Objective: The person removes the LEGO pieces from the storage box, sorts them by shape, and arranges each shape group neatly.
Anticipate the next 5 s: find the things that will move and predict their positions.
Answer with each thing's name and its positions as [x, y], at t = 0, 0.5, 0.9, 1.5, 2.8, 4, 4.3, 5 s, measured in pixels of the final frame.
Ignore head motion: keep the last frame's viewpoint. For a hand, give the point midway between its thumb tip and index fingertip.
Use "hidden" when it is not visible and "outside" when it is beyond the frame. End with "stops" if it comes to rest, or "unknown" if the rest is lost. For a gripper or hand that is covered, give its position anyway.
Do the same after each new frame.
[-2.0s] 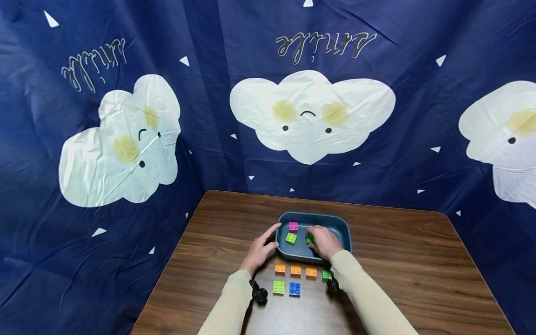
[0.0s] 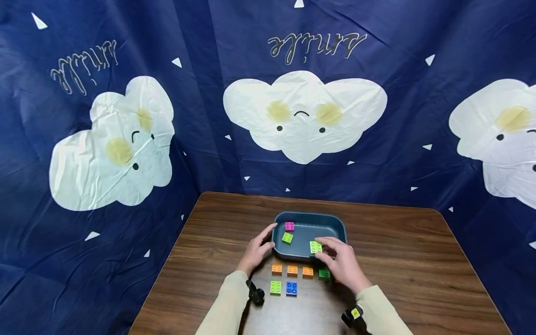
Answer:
lime green LEGO brick: [316, 247] [315, 264] [311, 278] [308, 293] stops
right hand: [308, 248] [307, 266] [306, 281] [302, 295] stops

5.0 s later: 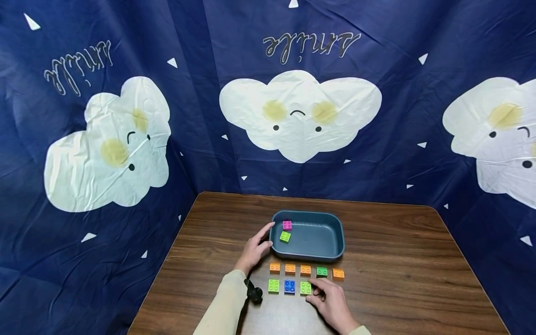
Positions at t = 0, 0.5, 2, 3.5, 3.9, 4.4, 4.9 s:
right hand: [300, 291] [300, 291] [302, 274] [279, 237] [277, 241] [277, 242] [284, 235]

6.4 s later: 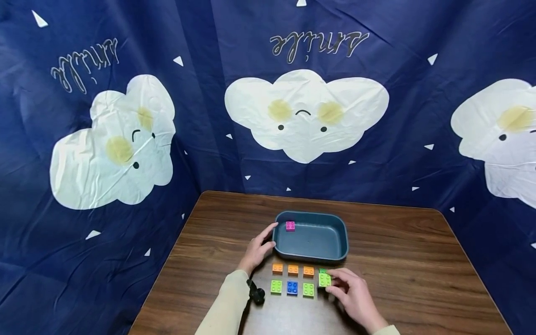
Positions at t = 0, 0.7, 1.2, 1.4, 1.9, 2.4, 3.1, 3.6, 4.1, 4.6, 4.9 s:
lime green LEGO brick: [325, 280] [326, 292] stops
right hand: [320, 282] [321, 294] stops

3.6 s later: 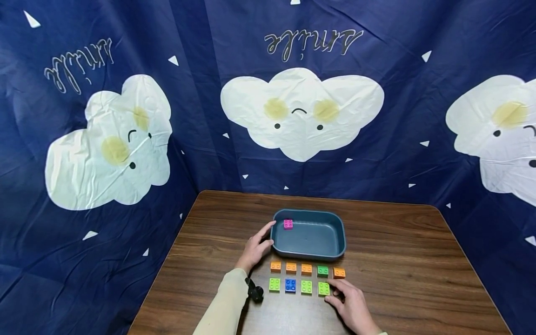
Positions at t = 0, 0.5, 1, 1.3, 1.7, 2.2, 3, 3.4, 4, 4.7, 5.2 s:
magenta LEGO brick: [288, 223] [288, 223] [288, 223] [288, 223] [288, 223] [288, 223] [288, 223] [288, 223] [288, 224] [290, 231] [292, 236]
right hand: [319, 292] [319, 292] [319, 292] [318, 292] [321, 290] [318, 266] [286, 233] [283, 229] [279, 230] [279, 240] [284, 238]

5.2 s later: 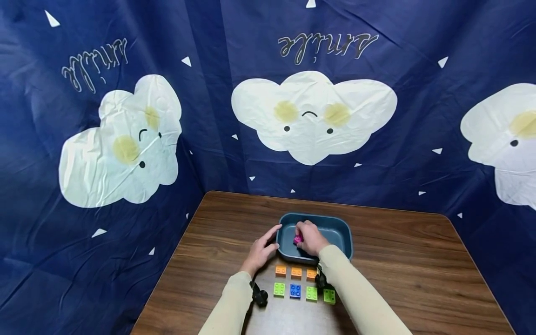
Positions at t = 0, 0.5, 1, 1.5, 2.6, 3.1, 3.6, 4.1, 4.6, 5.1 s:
magenta LEGO brick: [298, 240] [306, 238] [323, 243] [336, 262] [348, 298] stops
right hand: [290, 242] [296, 241] [313, 245] [327, 264] [343, 300] stops

